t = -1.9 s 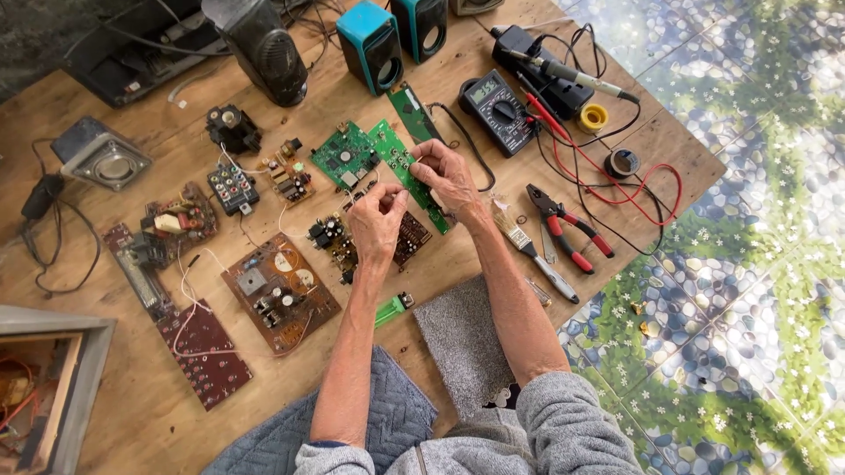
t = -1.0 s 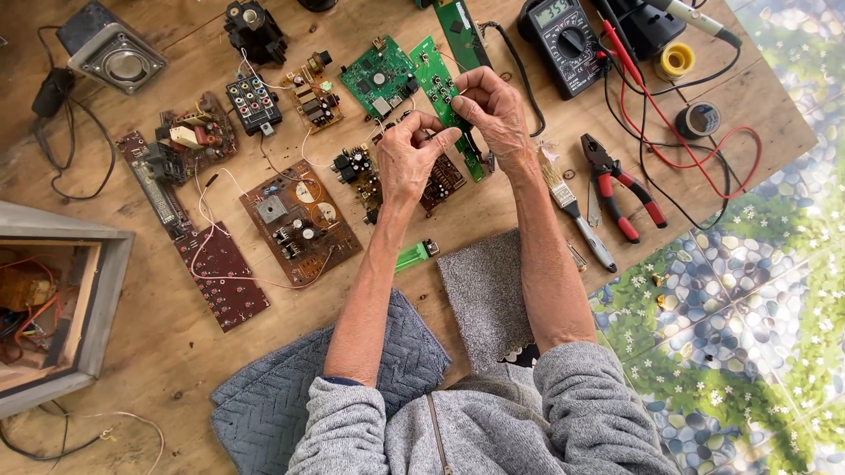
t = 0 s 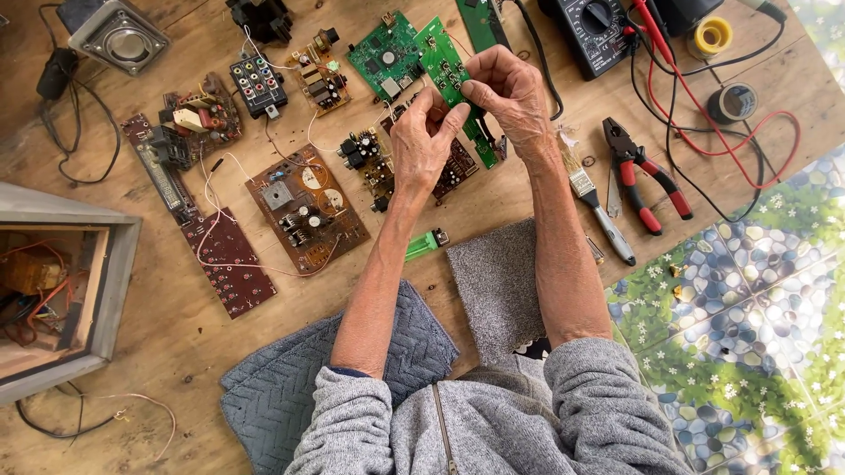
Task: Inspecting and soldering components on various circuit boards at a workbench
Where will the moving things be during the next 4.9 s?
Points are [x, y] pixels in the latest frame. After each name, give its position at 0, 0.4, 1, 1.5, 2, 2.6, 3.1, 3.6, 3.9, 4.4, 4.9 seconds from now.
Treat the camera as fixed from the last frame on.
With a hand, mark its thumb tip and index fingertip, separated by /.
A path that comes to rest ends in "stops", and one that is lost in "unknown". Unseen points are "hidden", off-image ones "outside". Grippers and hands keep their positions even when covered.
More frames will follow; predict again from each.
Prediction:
narrow bright green circuit board: [457, 90] [458, 89] [458, 94] [465, 88] [467, 88] [463, 93] [469, 94] [473, 95] stops
thin white wire: [424, 87] [423, 87] [421, 87] [437, 105] [422, 86] stops
left hand: [466, 104]/[443, 123] [451, 113]/[450, 121] [457, 120]/[455, 128] [454, 113]/[455, 112] [455, 114]/[461, 115] [452, 119]/[453, 126] [465, 126]/[464, 125] [469, 126]/[464, 126] [469, 125]/[463, 125] [471, 122]/[466, 123] [471, 118]/[465, 120]

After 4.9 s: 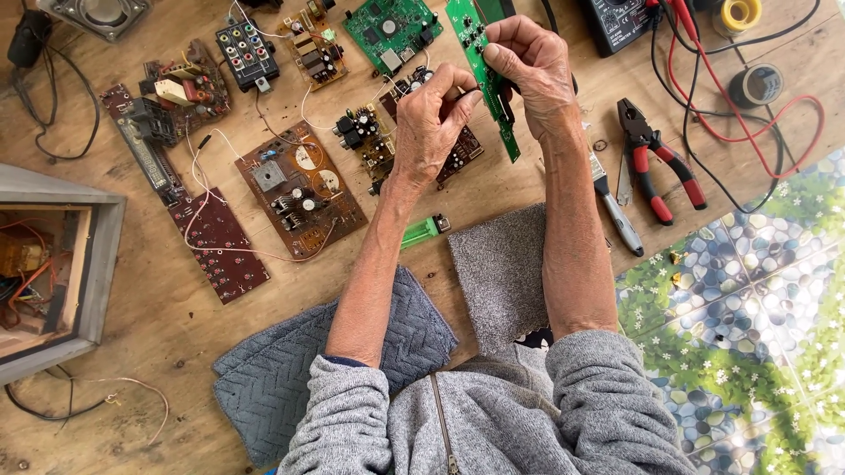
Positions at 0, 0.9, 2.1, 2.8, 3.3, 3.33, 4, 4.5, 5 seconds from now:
thin white wire: [426, 59] [428, 60] [427, 59] [454, 82] [456, 85] [457, 85] [428, 62] stops
left hand: [479, 92]/[472, 94] [462, 92]/[469, 102] [457, 92]/[460, 98] [455, 83]/[465, 79] [460, 91]/[463, 80] [462, 91]/[463, 82] [455, 86]/[462, 95] [459, 96]/[461, 101] [462, 93]/[464, 91]

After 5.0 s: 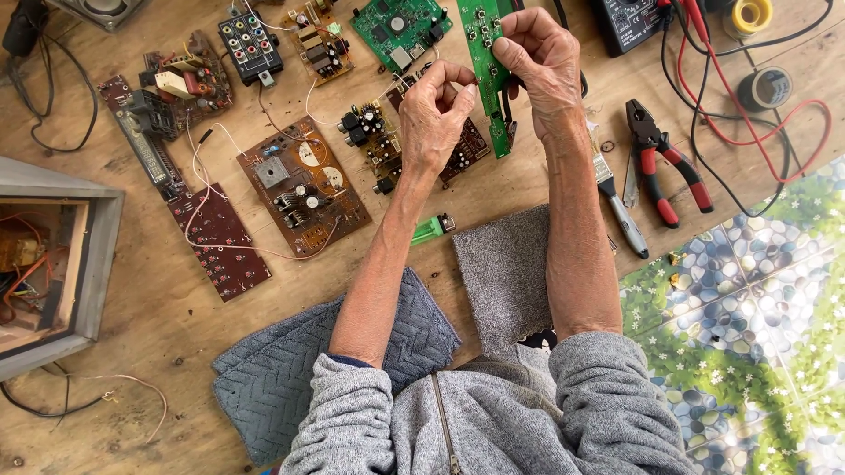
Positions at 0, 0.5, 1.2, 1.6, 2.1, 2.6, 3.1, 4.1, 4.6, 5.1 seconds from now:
thin white wire: [437, 55] [434, 57] [434, 57] [435, 56] [436, 55] [433, 55] [434, 56] [433, 57] [434, 59] [432, 82]
left hand: [472, 90]/[474, 89] [479, 87]/[470, 95] [475, 84]/[468, 98] [468, 81]/[469, 98] [470, 86]/[469, 93] [471, 92]/[470, 91] [465, 86]/[469, 95] [465, 96]/[467, 99] [466, 95]/[466, 101] [467, 81]/[462, 70]

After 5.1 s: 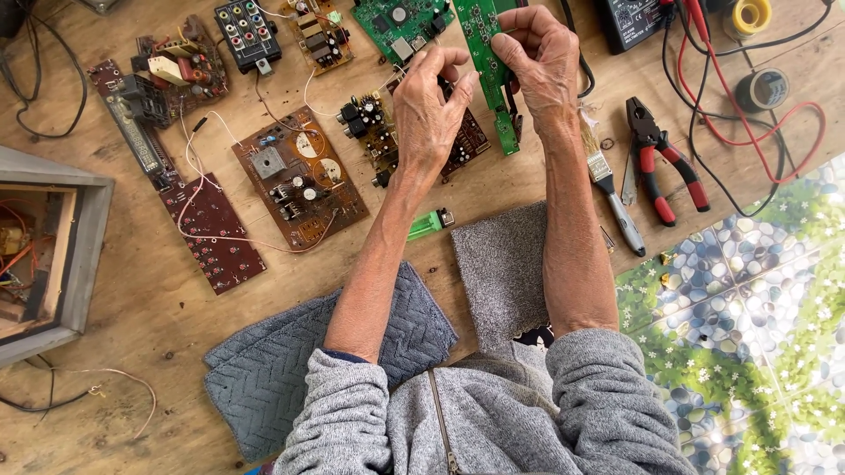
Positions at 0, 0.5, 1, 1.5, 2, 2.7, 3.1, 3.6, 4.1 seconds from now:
narrow bright green circuit board: [490, 66] [480, 70] [483, 77] [483, 89] stops
dark green circuit board with black cable: hidden [503, 6] [503, 6] [503, 6] [503, 6] [503, 6] [503, 6] outside outside
thin white wire: [440, 73] [439, 101] stops
left hand: [471, 74]/[466, 63] [428, 41]/[434, 30] [336, 71]/[341, 51] [314, 93]/[325, 73] [305, 96]/[311, 78] [288, 90]/[298, 76] [298, 86]/[307, 71] [313, 83]/[324, 68] [319, 81]/[328, 64]
right hand: [493, 35]/[497, 29] [483, 54]/[483, 36] [497, 54]/[491, 34] [495, 62]/[489, 48] [509, 40]/[508, 31] [530, 137]/[530, 123] [558, 53]/[553, 50] [518, 13]/outside [531, 8]/outside

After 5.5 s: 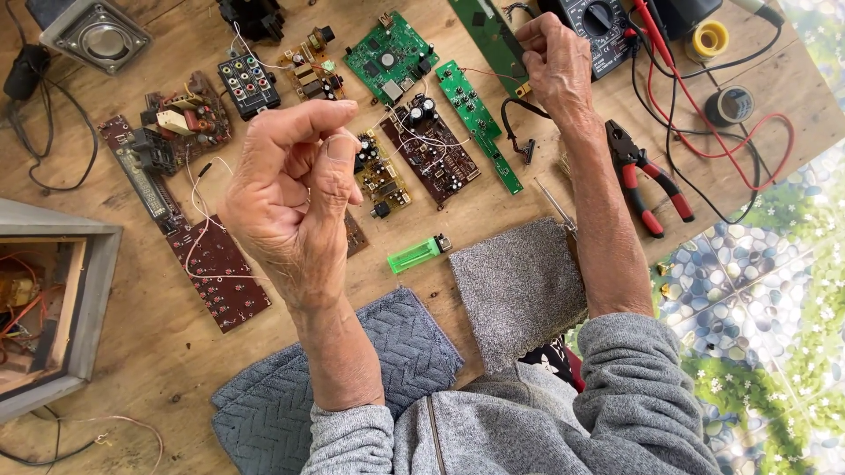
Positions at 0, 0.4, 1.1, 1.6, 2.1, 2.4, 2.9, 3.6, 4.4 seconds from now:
dark green circuit board with black cable: [492, 40] [507, 31] [523, 29] [529, 29] [511, 33] [513, 37] [495, 47] [491, 39] [495, 28]
soldering iron: [754, 7] [754, 7] [754, 7] [754, 7] [754, 7] [754, 7] [754, 7] [754, 7] outside
left hand: [336, 133]/[344, 118] [343, 131]/[349, 117] [347, 131]/[356, 113] [354, 125]/[361, 113] [360, 124]/[366, 109] [361, 122]/[369, 108] [365, 122]/[373, 108] [372, 124]/[378, 108] [367, 130]/[369, 116]
right hand: [534, 57]/[521, 36] [548, 46]/[523, 35] [549, 33]/[543, 11] [547, 24]/[548, 9] [535, 29]/[529, 20] [535, 40]/[531, 21] [531, 67]/[515, 45] [534, 66]/[516, 49] outside

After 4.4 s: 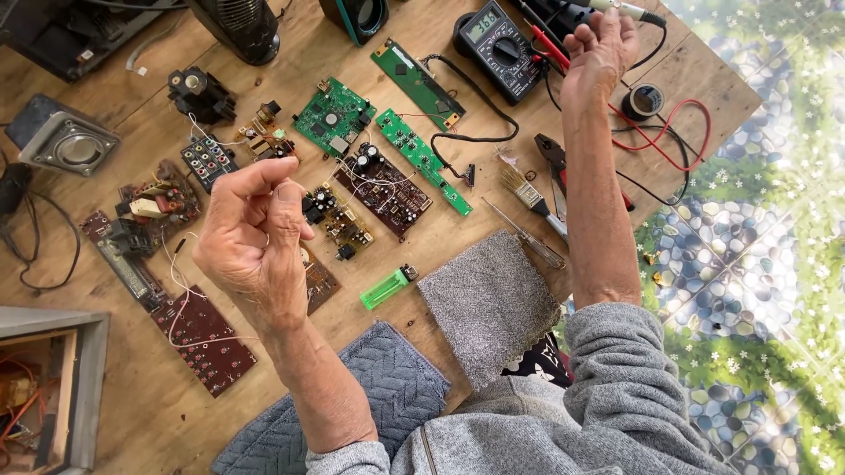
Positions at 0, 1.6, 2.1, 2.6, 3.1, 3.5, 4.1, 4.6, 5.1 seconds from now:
soldering iron: [611, 7] hidden [334, 48] [368, 58] [395, 54] [435, 28] [525, 52] [546, 30] [579, 36]
left hand: [287, 181]/[288, 169] [243, 185]/[249, 185] [265, 179]/[272, 180] [339, 186]/[343, 188] [488, 194]/[489, 197] [456, 225]/[458, 228] [485, 232]/[485, 244] [486, 229]/[486, 237] [485, 227]/[483, 236]

